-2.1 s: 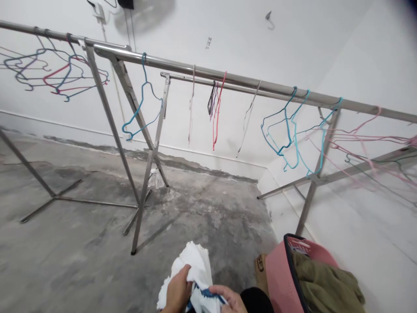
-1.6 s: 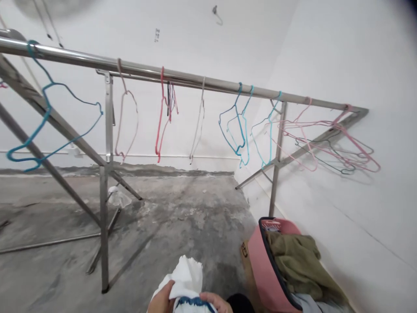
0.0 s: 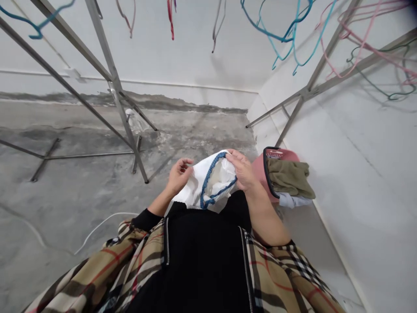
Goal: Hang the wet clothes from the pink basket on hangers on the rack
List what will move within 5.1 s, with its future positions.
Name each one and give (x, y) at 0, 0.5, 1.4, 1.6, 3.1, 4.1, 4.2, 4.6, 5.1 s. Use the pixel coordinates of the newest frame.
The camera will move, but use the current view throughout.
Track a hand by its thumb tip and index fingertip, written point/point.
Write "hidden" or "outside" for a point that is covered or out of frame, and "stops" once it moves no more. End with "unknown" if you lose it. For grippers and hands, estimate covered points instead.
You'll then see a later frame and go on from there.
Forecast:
white top with blue trim: (208, 182) (207, 176) (189, 183) (186, 189) (194, 184) (180, 187) (179, 188) (179, 188) (180, 192)
blue plastic hanger: (36, 16) (36, 16) (36, 16) (36, 16) (36, 16) (36, 16) (36, 16) hidden outside
pale pink hanger: (127, 16) (127, 16) (127, 16) (127, 16) outside outside stops
red plastic hanger: (171, 19) (171, 19) (171, 19) (171, 19) outside (323, 19) stops
pale grey hanger: (219, 24) (219, 24) (219, 24) (219, 24) outside hidden hidden hidden hidden
teal plastic hanger: (277, 19) (277, 19) (277, 19) (277, 19) outside outside stops
left hand: (193, 168)/(192, 163) (206, 184)/(202, 178) (181, 157)/(181, 159) (188, 165)/(187, 168) (189, 170)/(188, 173) (176, 170)/(178, 174) (175, 171)/(177, 174) (174, 174)/(174, 178) (175, 173)/(173, 175)
right hand: (224, 156)/(222, 155) (222, 148)/(218, 150) (222, 167)/(218, 169) (208, 149)/(203, 149) outside outside unknown

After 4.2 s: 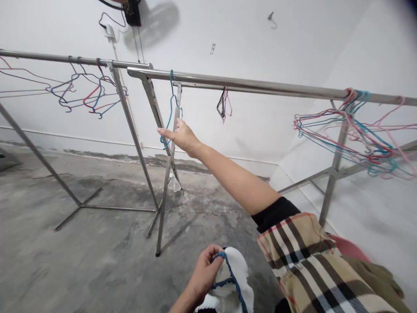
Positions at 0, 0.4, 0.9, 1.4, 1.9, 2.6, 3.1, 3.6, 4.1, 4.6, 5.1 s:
white top with blue trim: (229, 283) (230, 278) (228, 286) (228, 275) (227, 270) (232, 281) (233, 268) (231, 258) (248, 249) (255, 241) (286, 235)
blue plastic hanger: (171, 115) (173, 117) (208, 130) (369, 302) (337, 305) (290, 277) (299, 244) (295, 231) (270, 222) (274, 201) (296, 177)
left hand: (227, 253)/(223, 257) (225, 259)/(221, 263) (226, 256)/(220, 258) (244, 238)/(239, 240) (251, 234)/(247, 234) (265, 249)/(264, 249) (276, 240)/(275, 232) (272, 225)/(273, 218) (252, 218)/(256, 212) (260, 204)/(260, 200) (255, 185)/(252, 177)

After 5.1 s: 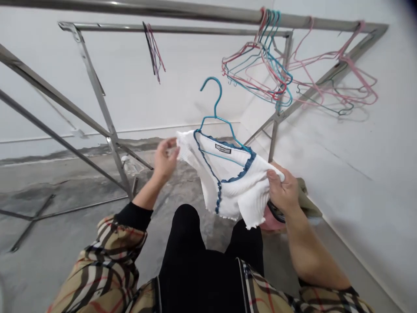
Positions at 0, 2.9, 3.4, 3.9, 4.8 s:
white top with blue trim: (228, 181) (96, 121) stops
olive green shirt: (306, 202) (298, 182) (353, 136) (310, 167) (217, 183)
left hand: (181, 147)/(178, 140) (225, 181)/(226, 177) (256, 193)/(252, 171) (221, 153)/(224, 153) (233, 142)/(238, 144)
right hand: (268, 170)/(263, 178) (324, 157)/(319, 157) outside/(411, 51) outside (225, 170)/(230, 138)

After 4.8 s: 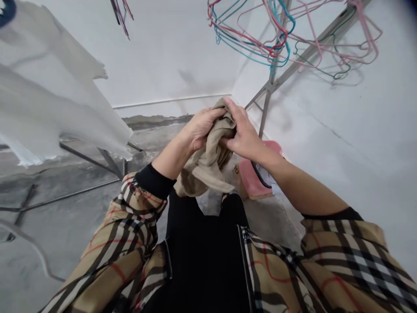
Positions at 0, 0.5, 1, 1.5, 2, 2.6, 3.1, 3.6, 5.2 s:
olive green shirt: (208, 155) (227, 145) (210, 179) (219, 174) (207, 175) (197, 177) (195, 171) (204, 163) (205, 165)
pale pink hanger: hidden hidden hidden outside outside outside (241, 90) (242, 175) (235, 145)
left hand: (224, 108)/(230, 111) (217, 160)/(209, 142) (214, 149)/(216, 153) (198, 158)/(202, 153) (202, 150)/(201, 153) (197, 151)/(195, 157) (191, 142)/(192, 147) (204, 137)/(202, 144) (192, 136)/(195, 130)
right hand: (216, 141)/(221, 103) (242, 104)/(234, 106) (218, 150)/(215, 130) (240, 133)/(231, 127) (259, 87)/(258, 77) outside/(251, 5) (254, 141)/(252, 142) (252, 179)/(243, 181) (246, 166)/(243, 165)

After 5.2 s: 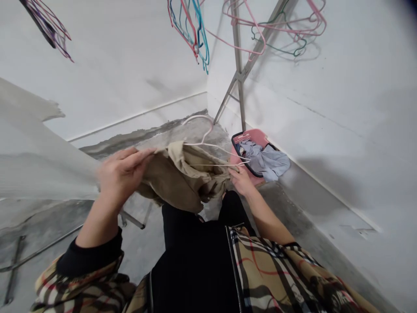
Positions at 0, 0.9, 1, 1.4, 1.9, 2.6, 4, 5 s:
olive green shirt: (182, 178) (188, 181) (187, 180) (187, 172) (192, 171) outside (54, 143) (54, 143)
pale pink hanger: (205, 151) (184, 151) (185, 152) (180, 147) (155, 114) hidden hidden hidden
light blue-grey garment: (266, 161) (266, 161) (266, 161) (266, 161) hidden hidden (265, 156) (264, 148)
left hand: (151, 157)/(154, 149) (147, 165)/(149, 162) (148, 165)/(150, 162) (148, 161)/(151, 158) (124, 159)/(119, 151) (125, 185)/(126, 179) (191, 153)/(197, 162) (216, 156)/(216, 161)
right hand: (226, 167)/(224, 165) (239, 180)/(233, 173) (243, 168)/(238, 158) (237, 158)/(232, 159) (227, 132)/(222, 134) outside (257, 159)/(259, 157) (268, 142)/(265, 141)

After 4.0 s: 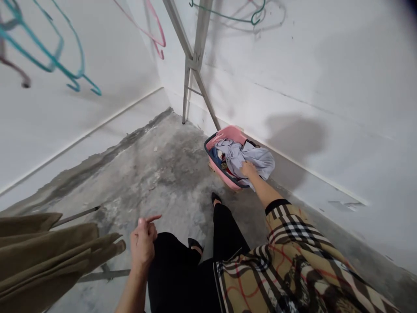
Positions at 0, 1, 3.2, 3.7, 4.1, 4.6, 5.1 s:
light blue-grey garment: (248, 159) (245, 156) hidden outside outside (157, 308) outside
left hand: (143, 216)/(159, 218) (184, 200)/(189, 200) unknown
right hand: (240, 166)/(241, 162) (248, 151)/(243, 148) unknown

